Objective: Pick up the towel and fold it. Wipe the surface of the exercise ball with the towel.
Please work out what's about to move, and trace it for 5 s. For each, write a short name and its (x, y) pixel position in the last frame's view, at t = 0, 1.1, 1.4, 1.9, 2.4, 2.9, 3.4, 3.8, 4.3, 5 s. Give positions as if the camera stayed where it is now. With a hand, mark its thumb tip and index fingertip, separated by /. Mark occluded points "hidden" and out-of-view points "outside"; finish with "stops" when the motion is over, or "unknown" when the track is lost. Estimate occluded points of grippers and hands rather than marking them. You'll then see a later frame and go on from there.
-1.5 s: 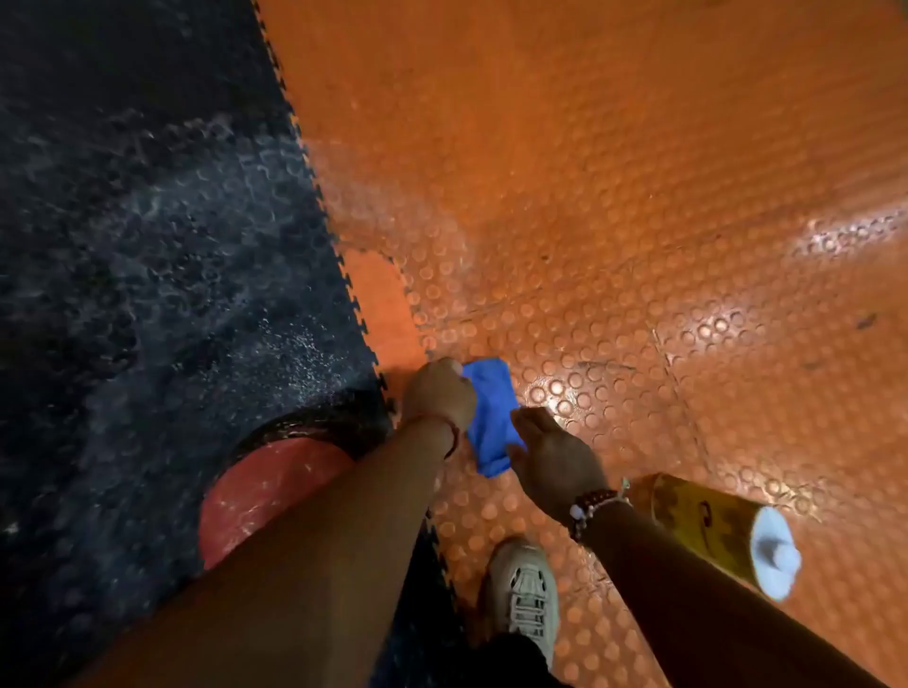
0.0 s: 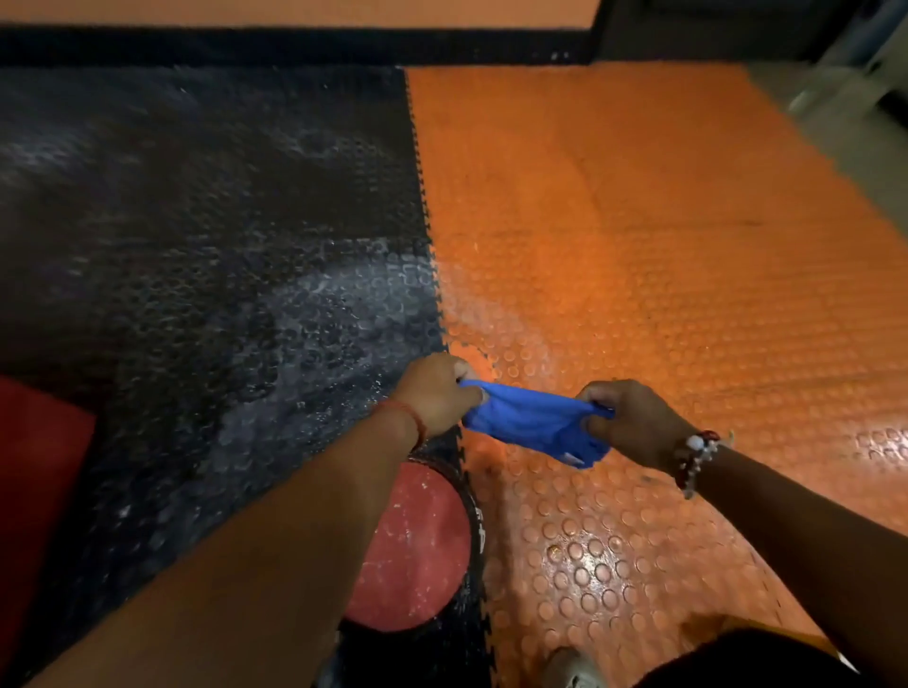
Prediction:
blue towel: (536, 421) (506, 500) (490, 492) (455, 484) (452, 474) (455, 462) (452, 459) (420, 462) (425, 462) (450, 459)
left hand: (478, 393)/(461, 405) (447, 444)/(522, 495) (348, 450)/(376, 443) (387, 487)/(360, 453) (380, 476)/(360, 450) stops
right hand: (590, 425)/(581, 423) (479, 501)/(484, 476) (510, 478)/(501, 471) (456, 500)/(457, 486) (451, 483)/(450, 458) (443, 462)/(444, 452) (445, 458)/(444, 449) (416, 462)/(414, 441) (422, 467)/(422, 447) (454, 464)/(456, 449)

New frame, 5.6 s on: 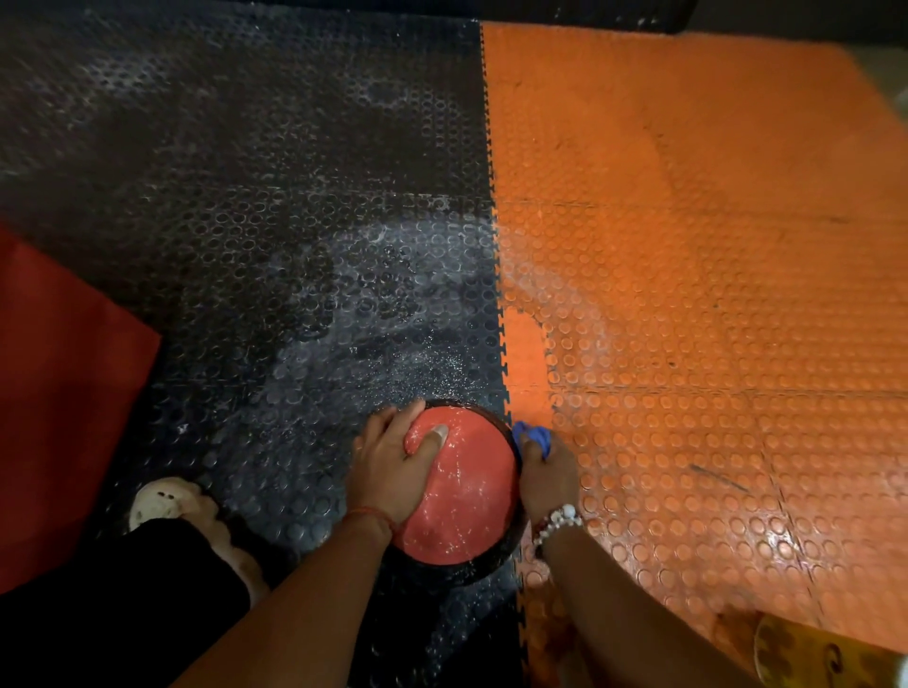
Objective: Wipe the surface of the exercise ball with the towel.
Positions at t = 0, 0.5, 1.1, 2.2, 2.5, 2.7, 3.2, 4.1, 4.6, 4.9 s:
blue towel: (533, 438) (518, 428) (523, 434) (526, 433) (488, 447) (523, 430) (498, 421) (495, 472) (518, 465) (489, 431)
right hand: (533, 435)/(526, 437) (521, 430)/(521, 420) (524, 435)/(524, 424) (529, 435)/(528, 429) (483, 454)/(483, 424) (528, 428)/(529, 415) (505, 426)/(505, 406) (489, 492)/(491, 457) (512, 474)/(519, 453) (494, 434)/(490, 414)

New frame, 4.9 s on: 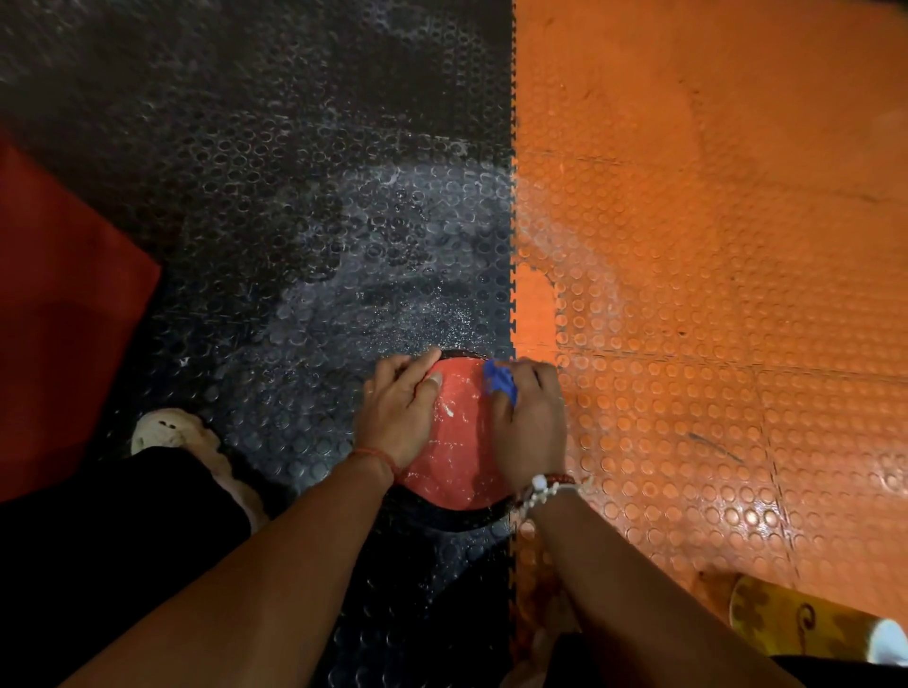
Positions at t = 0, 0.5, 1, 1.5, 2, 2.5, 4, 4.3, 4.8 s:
blue towel: (499, 380) (494, 388) (489, 390) (495, 395) (536, 406) (545, 391) (510, 415) (554, 409) (524, 385)
red and black exercise ball: (451, 440) (451, 442) (453, 441) (460, 439) (469, 441) (471, 445) (462, 441) stops
left hand: (434, 372)/(439, 346) (433, 376)/(435, 348) (432, 374)/(440, 348) (443, 368)/(448, 346) (447, 367)/(455, 346) (458, 369)/(463, 348) (444, 366)/(448, 347) (441, 364)/(444, 345) (435, 360)/(437, 343)
right hand: (505, 383)/(502, 364) (485, 393)/(484, 367) (486, 399)/(481, 375) (495, 405)/(492, 382) (536, 412)/(540, 395) (548, 400)/(551, 382) (507, 429)/(506, 396) (555, 418)/(558, 405) (530, 394)/(529, 375)

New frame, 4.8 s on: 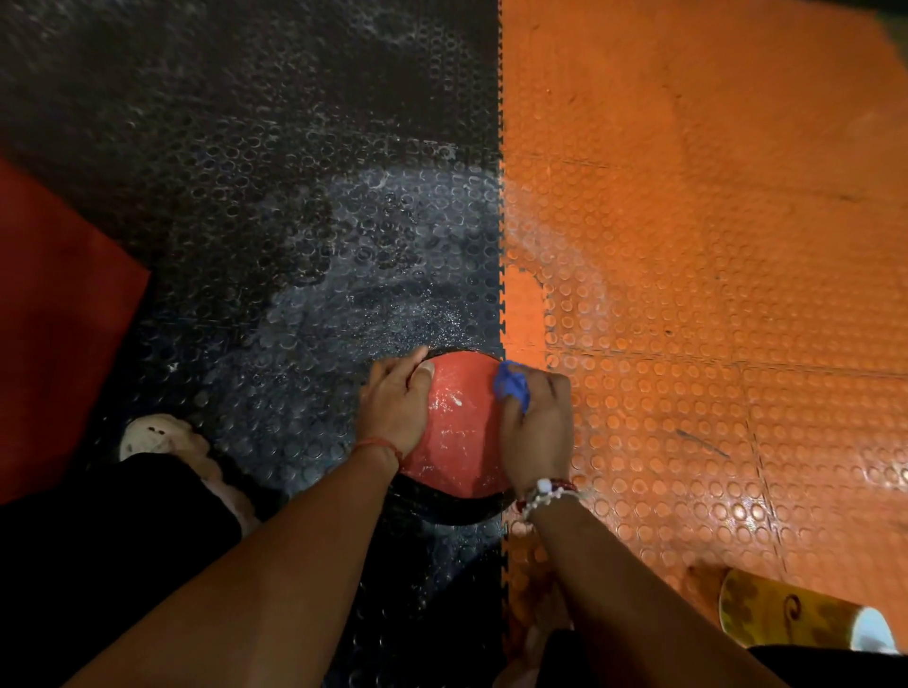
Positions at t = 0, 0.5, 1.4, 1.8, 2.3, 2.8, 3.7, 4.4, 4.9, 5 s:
blue towel: (512, 384) (499, 398) (543, 409) (503, 369) (498, 370) (502, 380) (538, 401) (534, 413) (541, 423) (538, 437)
red and black exercise ball: (453, 434) (449, 437) (457, 417) (447, 410) (445, 409) (442, 414) (444, 425) (438, 436) stops
left hand: (424, 361)/(426, 344) (423, 363)/(424, 346) (413, 337)/(407, 334) (424, 359)/(407, 332) (422, 358)/(412, 332) (423, 350)/(415, 336) (429, 354)/(421, 339) (426, 378)/(418, 352) (427, 378)/(418, 352) (426, 371)/(417, 349)
right hand: (518, 393)/(517, 374) (503, 413)/(500, 382) (542, 413)/(547, 400) (508, 380)/(506, 354) (499, 375)/(497, 350) (502, 386)/(504, 368) (538, 398)/(529, 406) (533, 413)/(524, 410) (540, 420)/(532, 419) (532, 436)/(531, 433)

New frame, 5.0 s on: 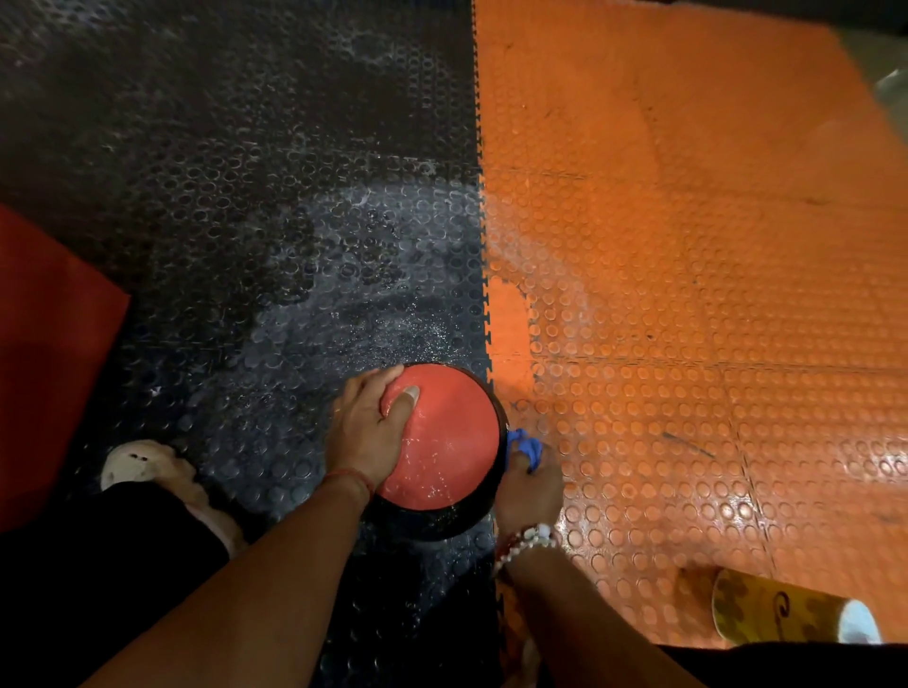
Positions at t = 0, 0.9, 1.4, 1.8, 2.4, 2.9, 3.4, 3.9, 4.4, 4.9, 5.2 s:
blue towel: (525, 447) (448, 414) (465, 423) (504, 376) (539, 399) (528, 386) (496, 384) (479, 407) (511, 422) (524, 430) (480, 404)
red and black exercise ball: (430, 450) (433, 437) (436, 428) (448, 424) (457, 423) (451, 422) (440, 422) (434, 425) stops
left hand: (411, 386)/(402, 364) (400, 371)/(404, 348) (404, 356)/(401, 340) (441, 370)/(421, 342) (444, 366)/(428, 338) (430, 366)/(418, 339) (422, 366)/(413, 340) (417, 368)/(409, 345) (420, 369)/(403, 343) (413, 370)/(400, 342) (411, 375)/(406, 350)
right hand: (519, 446)/(519, 443) (446, 434)/(440, 398) (461, 447)/(458, 408) (509, 387)/(510, 365) (541, 408)/(545, 391) (532, 394)/(534, 381) (501, 396)/(502, 372) (479, 425)/(474, 391) (509, 430)/(514, 416) (526, 433)/(527, 431) (481, 415)/(484, 389)

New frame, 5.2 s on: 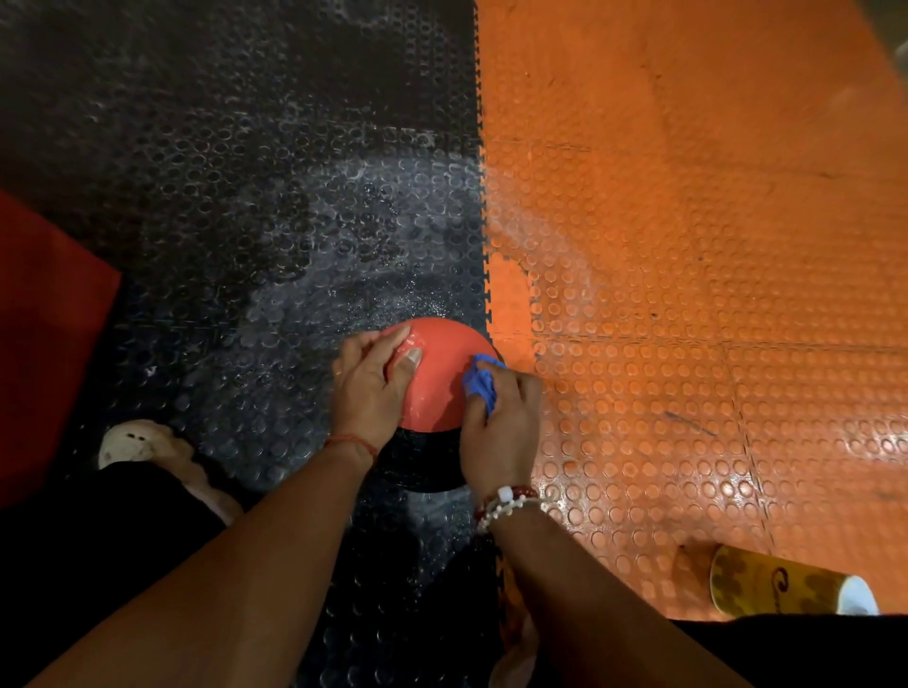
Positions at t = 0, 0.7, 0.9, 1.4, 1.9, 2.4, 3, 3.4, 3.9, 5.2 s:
blue towel: (481, 382) (494, 363) (488, 369) (483, 359) (480, 354) (479, 352) (470, 337) (480, 361) (496, 380) (442, 358)
red and black exercise ball: (430, 404) (436, 382) (428, 384) (423, 379) (422, 377) (410, 376) (404, 377) (404, 378) (407, 378) (419, 375)
left hand: (410, 353)/(404, 327) (427, 353)/(400, 313) (420, 353)/(399, 311) (419, 343)/(401, 302) (402, 341)/(390, 302) (389, 342)/(372, 305) (380, 345)/(358, 307) (379, 344)/(358, 306) (380, 340)/(361, 305) (397, 335)/(395, 302)
right hand: (481, 393)/(485, 366) (495, 376)/(503, 354) (485, 384)/(494, 361) (479, 374)/(487, 348) (473, 366)/(477, 345) (477, 365)/(481, 348) (471, 346)/(471, 330) (481, 369)/(483, 357) (496, 382)/(498, 378) (438, 375)/(436, 345)

